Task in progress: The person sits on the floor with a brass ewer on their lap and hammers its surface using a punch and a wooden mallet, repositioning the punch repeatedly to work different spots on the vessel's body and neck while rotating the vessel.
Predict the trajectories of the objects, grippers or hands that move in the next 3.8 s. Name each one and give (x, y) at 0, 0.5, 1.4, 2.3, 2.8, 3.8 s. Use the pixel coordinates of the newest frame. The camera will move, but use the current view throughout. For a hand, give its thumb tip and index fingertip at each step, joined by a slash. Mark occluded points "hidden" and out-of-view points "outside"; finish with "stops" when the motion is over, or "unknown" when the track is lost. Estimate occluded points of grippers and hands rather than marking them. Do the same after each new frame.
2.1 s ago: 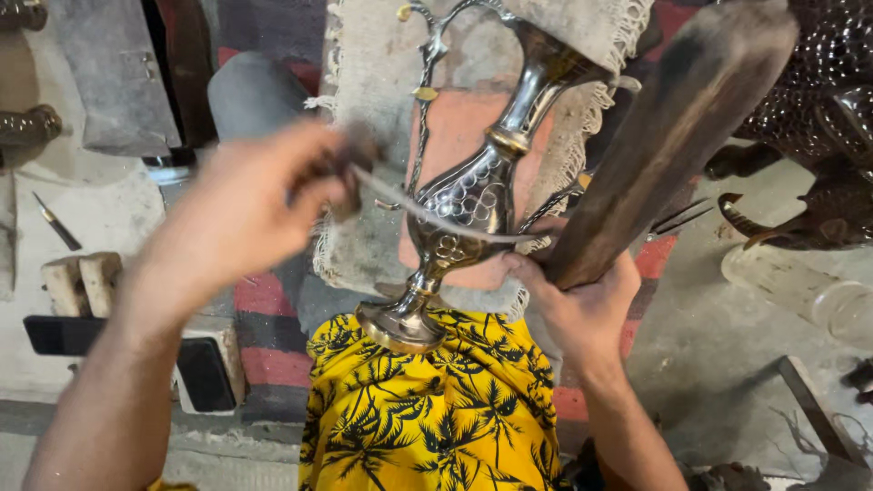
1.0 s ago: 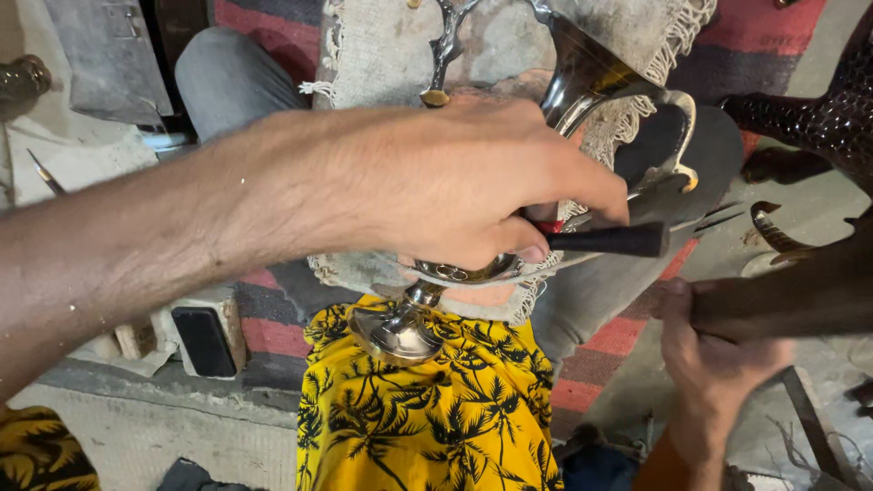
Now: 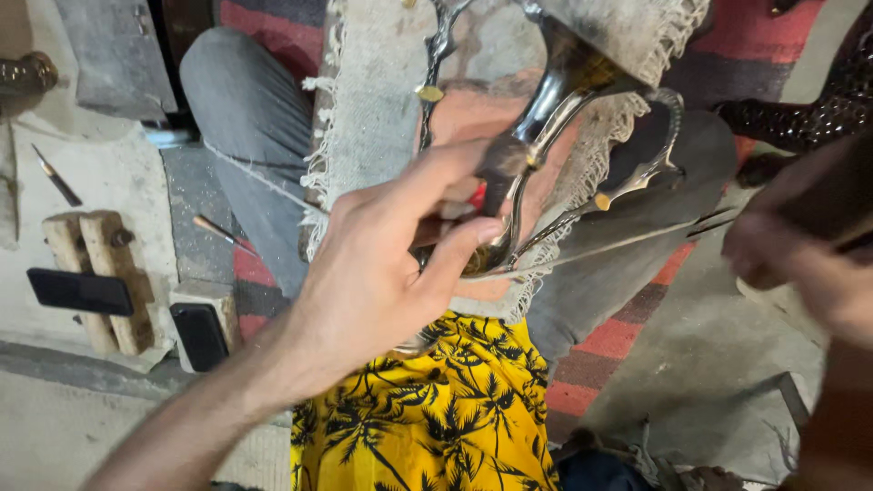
wooden mallet: (825, 205) (706, 74) (696, 214) (764, 312) (786, 241) (571, 151)
black metal punch with red band: (496, 177) (472, 190) (581, 245) (604, 250) (593, 225) (519, 199)
engraved brass ewer: (494, 191) (494, 192) (487, 185) (479, 183) (478, 183) (475, 214)
left hand: (496, 228)/(503, 159) (487, 229)/(473, 183) (528, 261)/(606, 226) (546, 258)/(626, 239) (533, 229)/(609, 217) (514, 235)/(537, 180)
right hand: (695, 221)/(728, 214) (686, 155)/(712, 131) (674, 280)/(716, 259) (661, 281)/(671, 294) (666, 251)/(696, 248) (694, 196)/(715, 157)

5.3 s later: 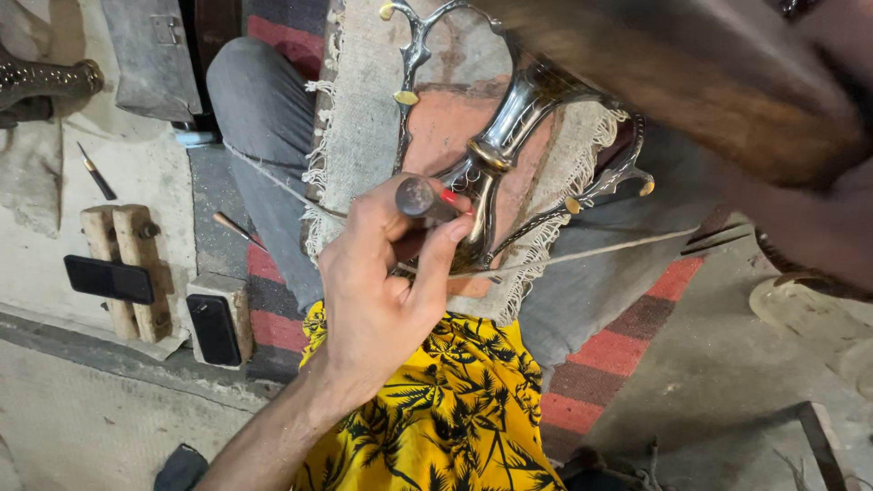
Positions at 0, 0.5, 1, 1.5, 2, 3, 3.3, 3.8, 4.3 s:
wooden mallet: (668, 68) (501, 54) (530, 122) (806, 206) (755, 266) (762, 87) (554, 87) (483, 71) (454, 24)
black metal punch with red band: (428, 200) (432, 188) (489, 180) (565, 207) (577, 194) (520, 164) (475, 160) (424, 182) (416, 189)
engraved brass ewer: (473, 191) (470, 194) (469, 196) (474, 173) (474, 178) (482, 189) (476, 196) stops
left hand: (455, 230)/(431, 187) (456, 229)/(437, 204) (482, 210)/(500, 150) (517, 235)/(581, 187) (526, 227)/(593, 178) (502, 204)/(531, 143) (477, 206)/(486, 138) (457, 211)/(421, 159) (458, 210)/(411, 170)
right hand: (708, 174)/(712, 124) (718, 166)/(671, 90) (705, 161)/(700, 84) (659, 263)/(702, 258) (627, 271)/(646, 265) (698, 197)/(743, 170) (702, 143)/(714, 77) (687, 113)/(697, 83) (649, 133)/(644, 85)

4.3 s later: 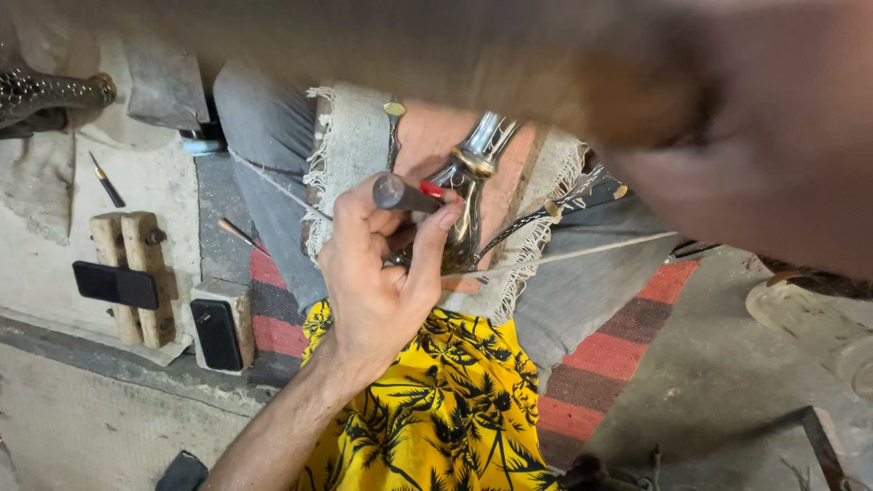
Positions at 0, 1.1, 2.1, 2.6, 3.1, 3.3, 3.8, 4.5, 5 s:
wooden mallet: (436, 55) (508, 83) (729, 300) (692, 299) (753, 188) (765, 161) (522, 83) (680, 54) (801, 114)
black metal punch with red band: (409, 195) (446, 174) (561, 227) (557, 239) (538, 187) (512, 164) (448, 155) (487, 149) (520, 161)
engraved brass ewer: (461, 202) (463, 200) (455, 184) (457, 178) (455, 184) (452, 186) (455, 200) (451, 196) (447, 179)
left hand: (447, 212)/(404, 178) (456, 216)/(455, 174) (480, 219)/(563, 220) (488, 225)/(558, 237) (499, 212)/(546, 170) (479, 196)/(512, 139) (456, 187)/(443, 128) (469, 190)/(486, 124) (489, 197)/(524, 132)
right hand: (606, 142)/(598, 102) (661, 139)/(644, 60) (619, 267)/(649, 266) (603, 281)/(611, 287) (667, 229)/(695, 224) (673, 187)/(676, 195) (670, 106)/(638, 68) (698, 156)/(710, 84) (691, 222)/(714, 220)

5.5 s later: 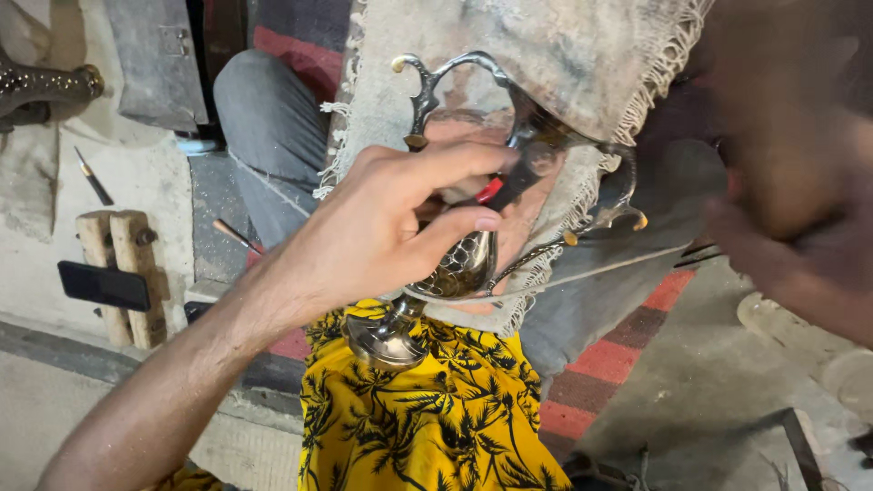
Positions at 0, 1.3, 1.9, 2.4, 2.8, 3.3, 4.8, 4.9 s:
wooden mallet: (777, 116) (818, 92) (589, 123) (778, 244) (683, 232) (825, 197) (576, 92) (580, 58)
black metal punch with red band: (513, 183) (520, 186) (527, 194) (584, 237) (591, 241) (553, 198) (465, 164) (482, 163)
engraved brass ewer: (473, 232) (483, 238) (488, 244) (480, 238) stops
left hand: (482, 218)/(507, 161) (508, 225)/(518, 152) (511, 226)/(524, 163) (528, 231)/(606, 216) (522, 228)/(608, 218) (513, 226)/(560, 185) (475, 211)/(464, 158) (484, 209)/(479, 150)
right hand: (709, 213)/(733, 173) (709, 177)/(722, 174) (702, 203)/(719, 146) (659, 264)/(682, 265) (655, 276)/(688, 277) (713, 201)/(724, 223) (688, 118)/(689, 82) (699, 123)/(702, 85)

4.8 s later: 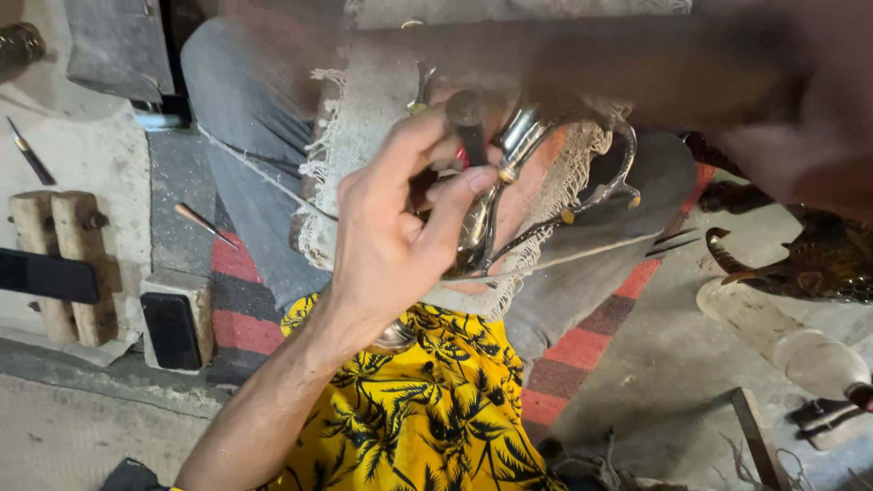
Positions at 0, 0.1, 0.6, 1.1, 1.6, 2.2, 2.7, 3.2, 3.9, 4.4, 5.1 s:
wooden mallet: (573, 68) (576, 36) (781, 233) (776, 259) (824, 118) (505, 43) outside (749, 247) (768, 219) (682, 82) (685, 55)
black metal punch with red band: (468, 134) (487, 131) (589, 200) (582, 210) (559, 161) (455, 127) (443, 133) (595, 190) (577, 168) (529, 130) (499, 148)
engraved brass ewer: (480, 207) (479, 209) (469, 210) (458, 206) (469, 201) (474, 201) (478, 201) (468, 208) (463, 209) (473, 216) (480, 219)
left hand: (477, 182)/(467, 127) (487, 179)/(484, 118) (536, 202)/(615, 173) (519, 208)/(608, 189) (511, 184)/(574, 132) (469, 175)/(454, 107) (484, 165)/(476, 97) (529, 185)/(617, 167) (532, 189)/(591, 148) (509, 175)/(526, 110) (498, 185)/(504, 122)
right hand: (676, 95)/(680, 58) (685, 101)/(691, 63) (708, 234)/(760, 208) (672, 263)/(686, 269) (701, 214)/(736, 236) (681, 103)/(700, 36) (691, 102)/(709, 34) (641, 256)/(654, 262) (683, 235)/(707, 232) (706, 152)/(725, 111) (703, 109)/(716, 37)

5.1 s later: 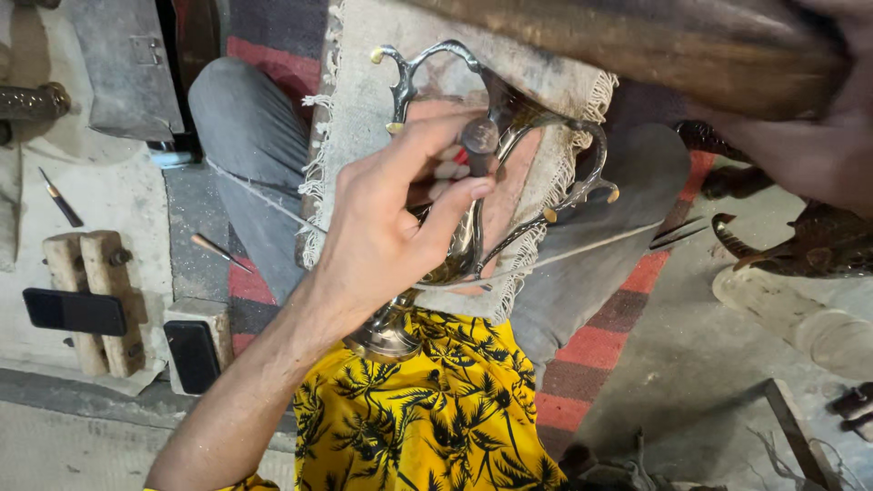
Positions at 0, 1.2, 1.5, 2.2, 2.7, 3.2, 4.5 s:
wooden mallet: (655, 41) (725, 326) (740, 345) (753, 255) (689, 118) (522, 94) (723, 341)
black metal punch with red band: (476, 147) (545, 228) (545, 244) (535, 204) (483, 149) (423, 143) (531, 254)
engraved brass ewer: (464, 218) (442, 215) (434, 215) (436, 219) (438, 210) (440, 213) (441, 217)
left hand: (479, 183)/(478, 121) (492, 222)/(573, 226) (482, 224)/(576, 228) (492, 219)/(549, 186) (460, 190)/(484, 130) (438, 182)/(430, 119) (476, 234)/(564, 249)
right hand: (679, 92)/(684, 20) (609, 271)/(636, 278) (649, 289)/(680, 298) (673, 258)/(719, 257) (685, 164)/(689, 132) (676, 153)/(670, 80) (602, 313)/(623, 316)

